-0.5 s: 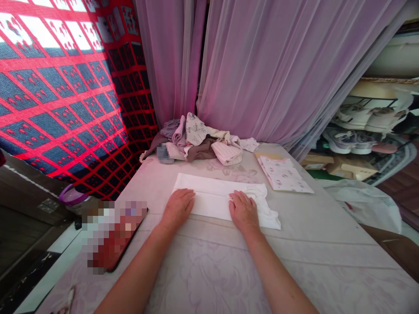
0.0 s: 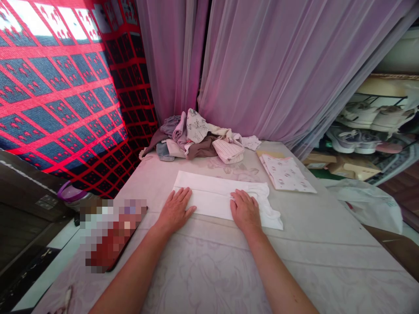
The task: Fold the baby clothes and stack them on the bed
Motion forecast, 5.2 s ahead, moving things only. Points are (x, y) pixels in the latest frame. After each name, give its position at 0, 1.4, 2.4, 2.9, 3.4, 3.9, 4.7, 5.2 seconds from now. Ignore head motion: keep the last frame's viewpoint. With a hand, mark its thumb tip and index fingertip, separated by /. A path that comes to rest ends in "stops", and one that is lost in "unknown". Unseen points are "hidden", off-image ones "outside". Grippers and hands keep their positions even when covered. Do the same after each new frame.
left hand: (195, 207)/(193, 192) (174, 189)/(173, 188) (196, 203)/(192, 188) stops
right hand: (233, 200)/(230, 194) (237, 201)/(238, 197) (224, 206)/(224, 195) (248, 208)/(249, 199) (281, 217)/(283, 209) (278, 213)/(280, 211) (264, 224)/(257, 217) (255, 224)/(249, 217)

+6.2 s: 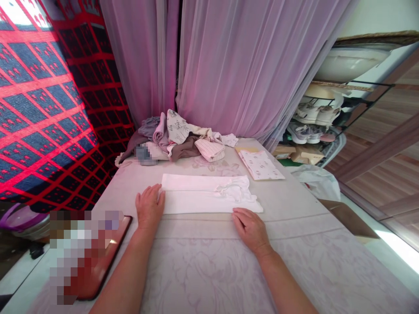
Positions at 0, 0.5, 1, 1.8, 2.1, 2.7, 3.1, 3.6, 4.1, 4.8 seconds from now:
left hand: (163, 193)/(162, 185) (160, 193)/(159, 187) (163, 195)/(165, 192) (163, 196)/(163, 189) (163, 196)/(163, 190) (166, 193)/(171, 187) (228, 213)/(233, 209) (247, 213)/(253, 206) (248, 216)/(256, 209) (249, 216)/(256, 209)
right hand: (235, 215)/(230, 215) (232, 214)/(228, 213) (210, 210)/(205, 211) (223, 196)/(223, 194) (239, 200)/(233, 192) (258, 200)/(254, 193) (256, 199)/(251, 194) (254, 198)/(250, 199) (250, 193)/(248, 190) (253, 197)/(254, 201)

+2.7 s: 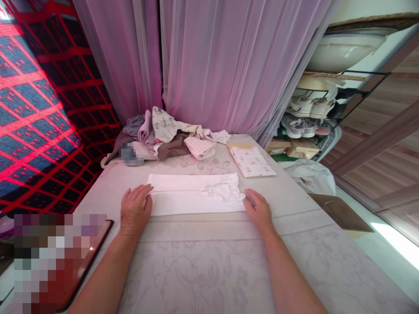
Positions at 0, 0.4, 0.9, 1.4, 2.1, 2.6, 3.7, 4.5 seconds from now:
left hand: (150, 196)/(155, 189) (213, 214)/(219, 210) (235, 213)/(241, 205) (236, 216)/(244, 209) (236, 216)/(244, 209) (237, 216)/(244, 207) (247, 225)/(247, 206) (247, 225)/(247, 207)
right hand: (246, 199)/(244, 192) (246, 197)/(241, 193) (243, 197)/(240, 198) (239, 192)/(238, 188) (242, 196)/(243, 200) (245, 194)/(247, 198) (244, 199)/(244, 195) (244, 197)/(244, 196)

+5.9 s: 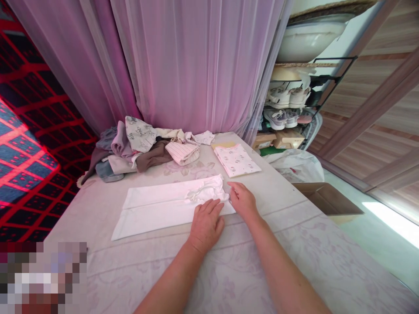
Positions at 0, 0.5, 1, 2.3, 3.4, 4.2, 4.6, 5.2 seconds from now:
white baby garment: (175, 206) (180, 202) (181, 202) hidden (208, 197) (181, 206) (180, 207) (177, 210)
left hand: (220, 218)/(224, 205) (126, 204)/(120, 205) (134, 207)/(127, 208) unknown
right hand: (233, 190)/(226, 183) (241, 198)/(237, 194) (241, 199)/(236, 195) (243, 197)/(235, 192) (241, 194)/(237, 191) (196, 222)/(190, 209) (200, 217)/(196, 208) (180, 200)/(182, 189)

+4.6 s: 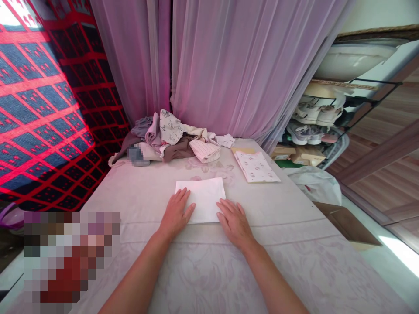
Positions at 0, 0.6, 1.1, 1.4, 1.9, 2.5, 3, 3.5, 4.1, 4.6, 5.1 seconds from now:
white baby garment: (200, 200) (197, 201) (198, 201) (198, 202) (198, 202) (202, 202) (206, 201) (197, 172) (202, 204) stops
left hand: (193, 205)/(190, 192) (187, 202)/(183, 190) (193, 192)/(191, 185) (195, 190)/(191, 181) (178, 194)/(172, 189) (181, 201)/(180, 202) (179, 198)/(178, 194) (146, 190)/(151, 185) (199, 215)/(199, 198) (199, 212)/(197, 197) (200, 214)/(196, 196)
right hand: (220, 212)/(215, 203) (200, 193)/(202, 184) (203, 193)/(205, 183) (203, 192)/(205, 183) (204, 193)/(205, 183) (188, 194)/(185, 196) (194, 195)/(190, 193) (221, 176)/(216, 168) (213, 205)/(211, 193) (206, 181)/(202, 178) (195, 175)/(195, 178)

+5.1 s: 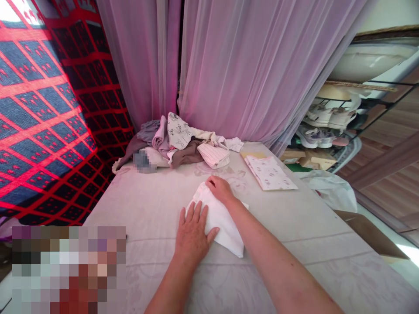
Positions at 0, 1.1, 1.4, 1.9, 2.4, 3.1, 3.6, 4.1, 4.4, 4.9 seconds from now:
left hand: (216, 228)/(210, 207) (203, 220)/(201, 203) (193, 215)/(191, 203) (190, 215)/(188, 203) (190, 209)/(188, 205) (185, 209)/(188, 211) (186, 209)/(188, 210) (188, 211)/(192, 203) (188, 210)/(189, 203) (214, 223)/(215, 209)
right hand: (207, 183)/(206, 185) (200, 197)/(199, 186) (201, 201)/(195, 190) (199, 208)/(193, 196) (201, 203)/(195, 199) (199, 197)/(196, 200) (194, 200)/(194, 201) (194, 199)/(195, 200) (194, 197)/(195, 200) (216, 213)/(217, 199)

